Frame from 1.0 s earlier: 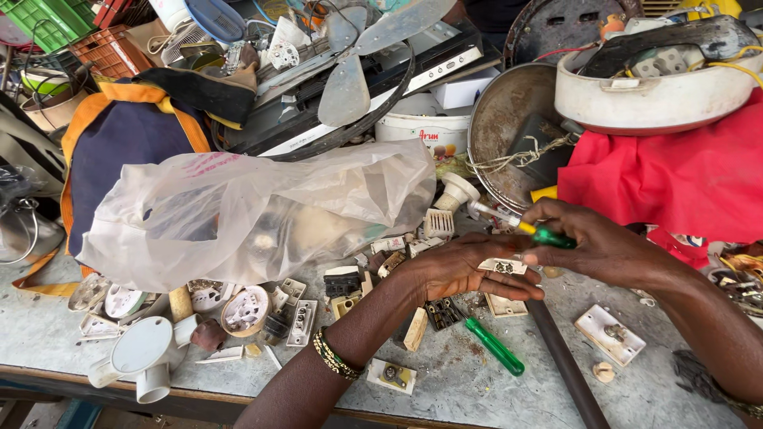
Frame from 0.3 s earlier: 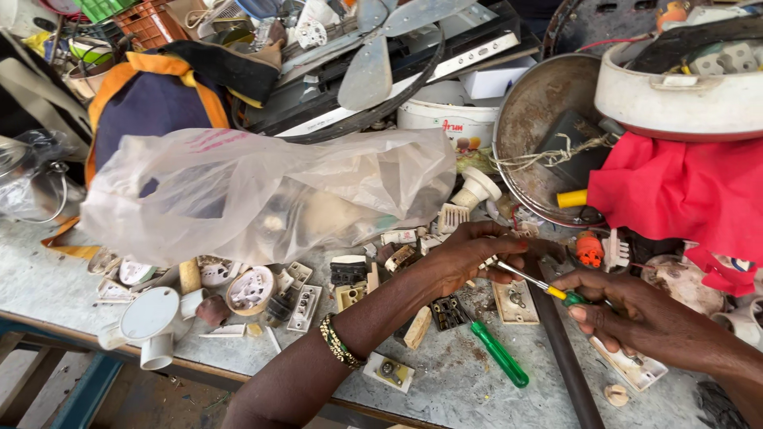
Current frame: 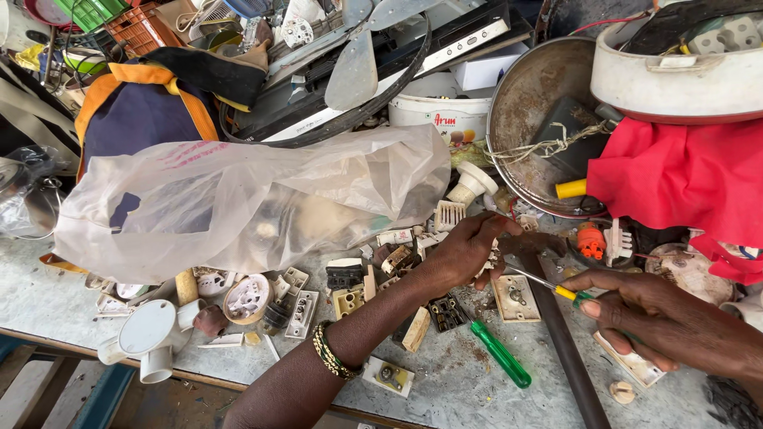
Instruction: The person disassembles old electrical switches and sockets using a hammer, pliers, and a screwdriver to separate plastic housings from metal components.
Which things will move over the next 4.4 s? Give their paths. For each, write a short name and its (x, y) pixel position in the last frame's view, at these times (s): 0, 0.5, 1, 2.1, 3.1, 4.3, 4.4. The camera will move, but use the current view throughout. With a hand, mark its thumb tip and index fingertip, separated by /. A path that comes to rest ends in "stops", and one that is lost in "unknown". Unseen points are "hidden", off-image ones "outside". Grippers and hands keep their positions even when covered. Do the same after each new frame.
green screwdriver with yellow collar: (566, 293) (571, 292) (578, 298) (587, 283) (595, 304) stops
small white switch with metal terminals: (489, 259) (495, 256) (498, 258) (502, 255) (508, 266) stops
left hand: (503, 218)/(516, 232) (506, 212)/(523, 253) (508, 212)/(528, 250) (509, 211)/(536, 248) (523, 220)/(554, 256) (521, 229)/(545, 266) (520, 229)/(545, 264)
right hand: (580, 302)/(571, 292) (590, 287)/(573, 296) (594, 301)/(584, 300) (608, 295)/(591, 283) (623, 302)/(606, 299) (620, 332)/(599, 305) (615, 333)/(597, 306)

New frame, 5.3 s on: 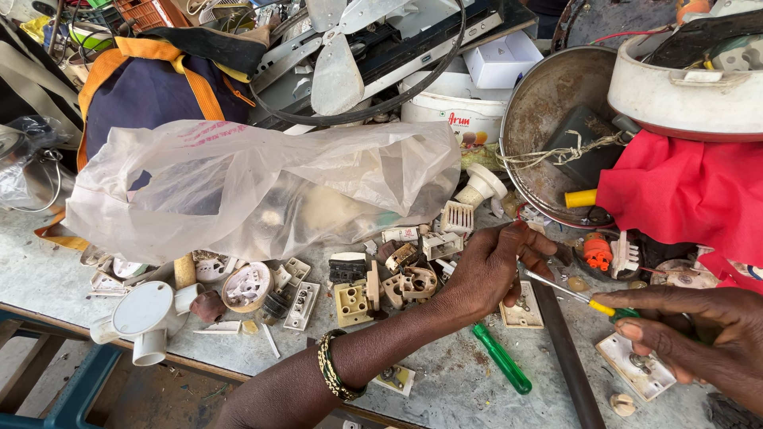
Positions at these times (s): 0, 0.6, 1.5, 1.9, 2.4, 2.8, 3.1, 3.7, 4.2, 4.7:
green screwdriver with yellow collar: (603, 307) (596, 313) (574, 313) (568, 307) (570, 307) (573, 290) (577, 290) (580, 281) (580, 301) (575, 303)
small white switch with metal terminals: hidden hidden hidden hidden hidden hidden hidden (504, 255) (524, 278) (537, 289)
left hand: (521, 219)/(546, 258) (522, 219)/(548, 257) (521, 220)/(538, 243) (512, 217)/(534, 235) (533, 222)/(553, 223) (521, 217)/(541, 222) (518, 213)/(539, 217) (515, 210)/(537, 210) (537, 230)/(555, 222) (550, 243)/(566, 236)
right hand: (623, 329)/(609, 305) (620, 336)/(607, 314) (586, 337)/(573, 302) (576, 337)/(565, 293) (583, 319)/(568, 303) (583, 316)/(576, 283) (585, 314)/(588, 268) (588, 305)/(596, 277) (567, 302)/(561, 280) (555, 304)/(555, 292)

